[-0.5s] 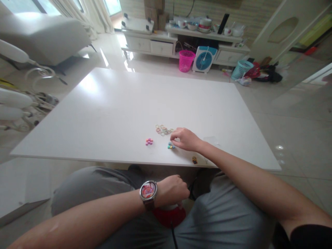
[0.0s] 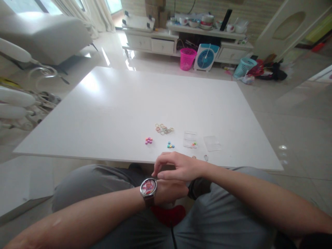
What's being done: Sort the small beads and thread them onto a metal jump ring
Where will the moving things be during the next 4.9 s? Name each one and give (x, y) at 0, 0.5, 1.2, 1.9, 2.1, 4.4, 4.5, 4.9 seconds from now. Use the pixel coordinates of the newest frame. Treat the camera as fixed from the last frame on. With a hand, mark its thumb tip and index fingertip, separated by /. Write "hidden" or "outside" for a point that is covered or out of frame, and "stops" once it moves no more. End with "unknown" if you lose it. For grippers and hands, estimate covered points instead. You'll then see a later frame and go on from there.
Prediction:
right hand: (158, 179)/(156, 178) (160, 172)/(159, 171) (194, 138)/(193, 139) (195, 143)/(193, 143) (195, 143)/(194, 143) (186, 139)/(187, 143) stops

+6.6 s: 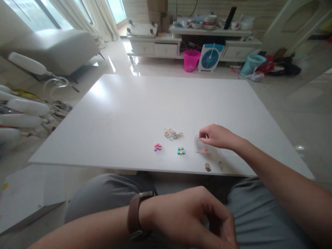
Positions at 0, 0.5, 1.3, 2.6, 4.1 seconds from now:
small orange bead: (206, 150) hidden hidden (183, 147) (181, 148)
left hand: outside (187, 157)/(185, 159) (189, 161)/(189, 161) (194, 187)/(192, 186) (192, 193)/(188, 192)
right hand: (203, 139)/(202, 141) (206, 149)/(205, 148) (207, 147)/(207, 148) (184, 146)/(185, 148) (184, 152)/(181, 149)

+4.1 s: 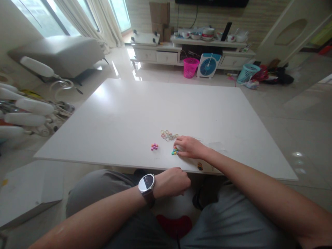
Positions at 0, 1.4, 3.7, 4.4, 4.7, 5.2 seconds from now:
left hand: (184, 190)/(181, 189) (185, 194)/(183, 197) (188, 204)/(182, 207) (189, 203)/(183, 208) (192, 202)/(187, 206) (193, 201)/(188, 208)
right hand: (178, 152)/(176, 149) (188, 155)/(188, 157) unknown

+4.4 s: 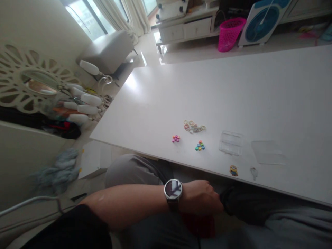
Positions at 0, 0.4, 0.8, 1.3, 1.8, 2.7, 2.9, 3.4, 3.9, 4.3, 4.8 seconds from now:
clear plastic compartment box: (231, 143) (231, 143) (231, 143) (231, 143) (231, 143) (216, 146) (214, 146) (208, 148) stops
left hand: (213, 208)/(206, 211) (218, 209)/(211, 211) (219, 209)/(212, 215) (222, 203)/(220, 204) (203, 139)/(201, 142) (212, 204)/(211, 209) (209, 204)/(206, 207) (208, 204)/(209, 207) (212, 206)/(209, 209) (210, 204)/(209, 208) (208, 207)/(206, 210)

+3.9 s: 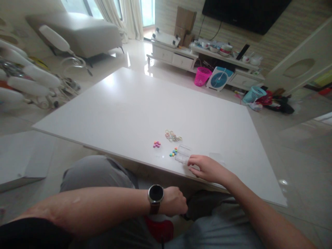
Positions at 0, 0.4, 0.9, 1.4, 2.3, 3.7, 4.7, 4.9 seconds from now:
right hand: (190, 169)/(190, 171) (190, 169)/(188, 169) (190, 169)/(188, 170) (190, 169)/(189, 170) (190, 169)/(188, 170) (196, 165)/(193, 166) (196, 168)/(193, 168) (198, 168)/(195, 168)

